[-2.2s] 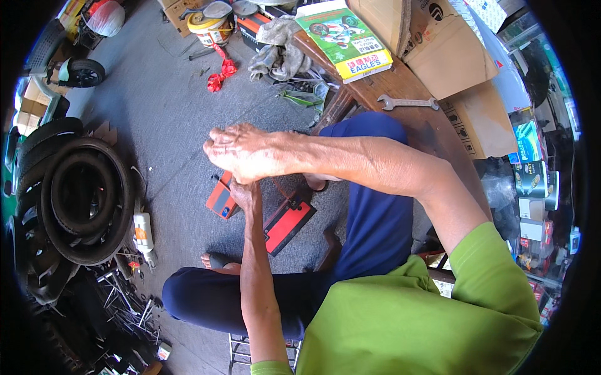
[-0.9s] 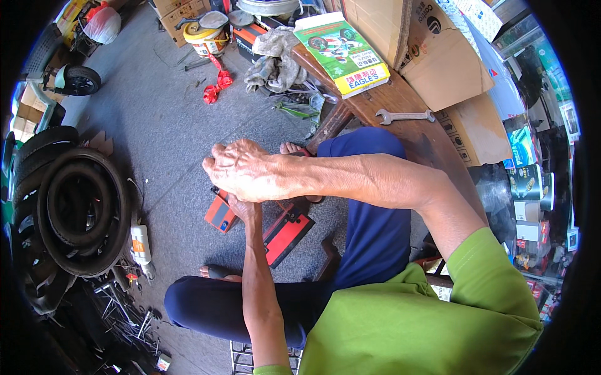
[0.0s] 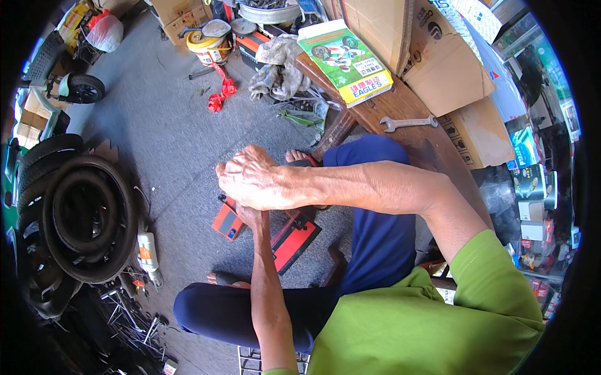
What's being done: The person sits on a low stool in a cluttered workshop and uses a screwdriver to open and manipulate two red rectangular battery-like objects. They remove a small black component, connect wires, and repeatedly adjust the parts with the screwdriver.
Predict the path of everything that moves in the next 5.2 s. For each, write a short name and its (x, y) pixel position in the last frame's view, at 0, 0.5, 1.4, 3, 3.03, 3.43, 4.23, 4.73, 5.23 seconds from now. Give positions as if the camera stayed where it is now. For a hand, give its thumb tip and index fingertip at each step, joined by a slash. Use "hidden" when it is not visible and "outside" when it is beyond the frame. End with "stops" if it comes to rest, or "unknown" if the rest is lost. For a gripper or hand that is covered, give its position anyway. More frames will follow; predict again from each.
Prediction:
green and black screwdriver: hidden hidden hidden hidden hidden (235, 157) (239, 134) (238, 136) (241, 155)
left hand: (261, 189)/(244, 186) (257, 191)/(246, 188) (260, 189)/(254, 190) (255, 188)/(251, 190) (255, 187)/(252, 189) (245, 181)/(240, 183) (265, 191)/(265, 191) (253, 187)/(259, 186) (251, 189)/(249, 187)
right hand: (246, 193)/(232, 173) (238, 194)/(232, 176) (238, 196)/(235, 176) (238, 180)/(226, 165) (238, 178)/(227, 162) (237, 155)/(233, 139) (240, 132)/(245, 114) (238, 133)/(238, 110) (240, 153)/(243, 132)

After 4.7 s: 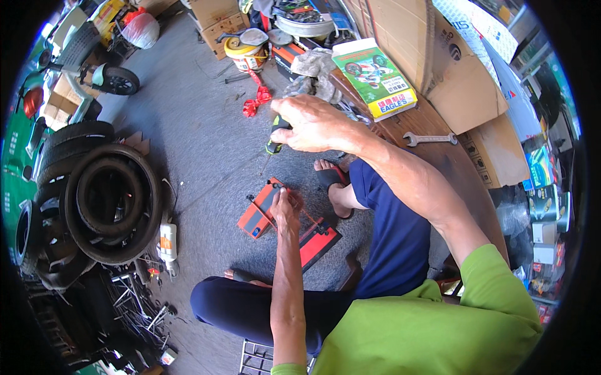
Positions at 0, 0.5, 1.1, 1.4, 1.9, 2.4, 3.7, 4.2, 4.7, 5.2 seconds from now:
green and black screwdriver: (275, 139) (276, 156) (274, 163) (273, 166) (276, 171) (277, 179) hidden hidden hidden hidden
orange battery with grey stripe: (263, 209) (263, 209) (263, 209) (263, 209) (263, 209) (263, 209) (263, 209) (259, 213) (258, 215) (252, 219)
thin orange battery wire: (308, 214) (300, 216) (299, 217) (299, 217) (279, 206) (276, 209) (284, 219) (292, 214) stops
left hand: (281, 190)/(287, 190) (279, 192)/(278, 190) (281, 190)/(281, 188) (281, 190)/(280, 188) (290, 196)/(291, 195) (293, 196)/(292, 194) (274, 202)/(279, 200) (260, 203)/(268, 199) (269, 205)/(283, 206) (283, 213)/(259, 186)
right hand: (276, 136)/(277, 115) (276, 154)/(279, 136) (273, 163)/(274, 143) (273, 167)/(269, 146) (279, 172)/(272, 153) (281, 182)/(272, 164) (272, 190)/(259, 165) (268, 192)/(259, 172) (271, 190)/(258, 170) (276, 191)/(260, 177)

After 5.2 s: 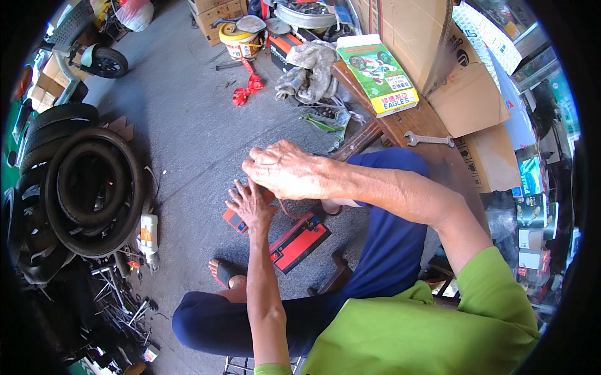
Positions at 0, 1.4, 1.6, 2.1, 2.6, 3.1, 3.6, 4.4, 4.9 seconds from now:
red cable with black and red end caps: (244, 216) (244, 216) (244, 216) (240, 217) (227, 244) (279, 229) (215, 274) (233, 273) (236, 269)
orange battery with grey stripe: (241, 212) (248, 195) (245, 196) (243, 191) (236, 198) stops
left hand: (271, 207)/(247, 177) (251, 218)/(231, 197) (245, 217)/(229, 194) (240, 217)/(225, 189) (209, 224)/(192, 205) (217, 243)/(228, 224) (269, 274)/(275, 257) (283, 273)/(284, 273) (285, 273)/(285, 274)
right hand: (269, 183)/(253, 167) (262, 183)/(249, 170) (262, 185)/(248, 172) (248, 182)/(252, 161) (236, 175)/(238, 152) (240, 173)/(243, 148) (241, 170)/(252, 147) (253, 176)/(253, 152) (248, 174)/(250, 151)

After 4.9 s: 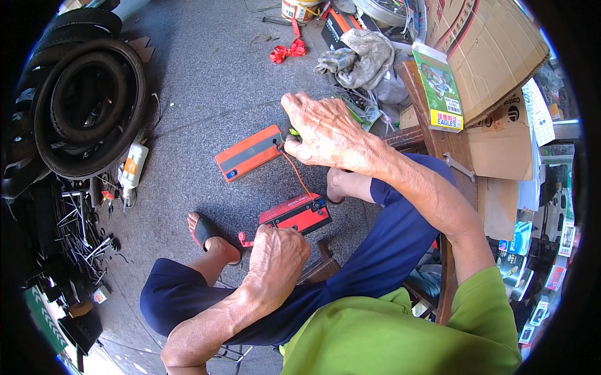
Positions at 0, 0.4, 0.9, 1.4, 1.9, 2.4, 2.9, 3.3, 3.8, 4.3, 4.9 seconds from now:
green and black screwdriver: (293, 134) (287, 127) (290, 128) (283, 124) (287, 129) (286, 129) (285, 129) (286, 125) (285, 124) (287, 127) (281, 131)
red cable with black and red end caps: (248, 242) (246, 248) (239, 248) (261, 181) (258, 167) (287, 175) (333, 206) (327, 224) (279, 223) (285, 218) (315, 241)
left hand: (284, 252)/(283, 254) (282, 261)/(283, 257) (277, 255)/(280, 249) (251, 196)/(261, 184) (223, 162)/(245, 169) (211, 162)/(224, 148) (184, 150)/(218, 142) (191, 155)/(214, 149) (199, 162)/(230, 160) (226, 170)/(222, 166) (218, 169)/(217, 156)

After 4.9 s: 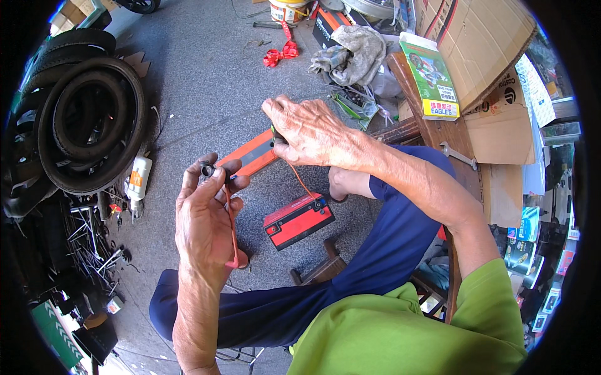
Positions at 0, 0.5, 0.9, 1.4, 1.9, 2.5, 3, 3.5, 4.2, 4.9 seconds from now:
green and black screwdriver: (277, 133) (278, 133) (276, 133) (276, 132) (279, 134) (281, 129) (271, 135) (264, 133) (270, 133) (250, 114)
red cable with black and red end caps: (231, 212) (230, 212) (231, 212) (233, 212) (234, 212) (238, 210) (216, 225) (216, 241) (213, 236) (200, 214)
left hand: (216, 172)/(216, 161) (217, 169)/(218, 154) (219, 169)/(218, 155) (221, 170)/(222, 156) (221, 169)/(223, 156) (225, 167)/(229, 156) (205, 180)/(209, 167) (192, 200)/(195, 186) (189, 193)/(193, 183) (175, 188)/(182, 181)
right hand: (274, 140)/(280, 112) (272, 137)/(279, 110) (278, 138)/(278, 107) (276, 136)/(276, 109) (276, 138)/(277, 111) (280, 135)/(279, 106) (284, 139)/(267, 111) (265, 141)/(262, 106) (275, 139)/(264, 105) (244, 130)/(238, 97)

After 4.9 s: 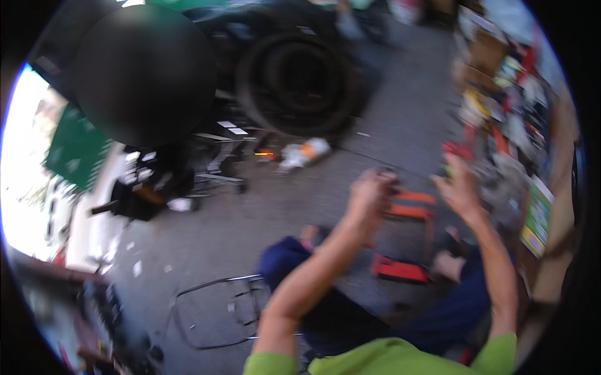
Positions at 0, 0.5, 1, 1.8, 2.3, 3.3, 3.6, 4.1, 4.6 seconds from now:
green and black screwdriver: (448, 172) (421, 187) (419, 187) (422, 185) (417, 188) (407, 194) stops
red cable with black and red end caps: (387, 202) (372, 215) (372, 214) (376, 215) (381, 217) (387, 218) (383, 204) (370, 189) (367, 195)
left hand: (390, 174)/(392, 175) (377, 164)/(381, 163) (377, 164)/(381, 164) (381, 167)/(384, 167) (387, 170)/(391, 171) (394, 169)/(399, 170) (382, 148)/(389, 147) (361, 136)/(371, 134) (360, 141)/(368, 140)
right hand: (439, 178)/(447, 157) (414, 193)/(425, 180) (412, 191)/(423, 179) (417, 185)/(428, 175) (402, 187)/(410, 174) (414, 198)/(413, 191) (419, 197)/(418, 191) (410, 194)/(413, 193) (402, 185)/(420, 186)

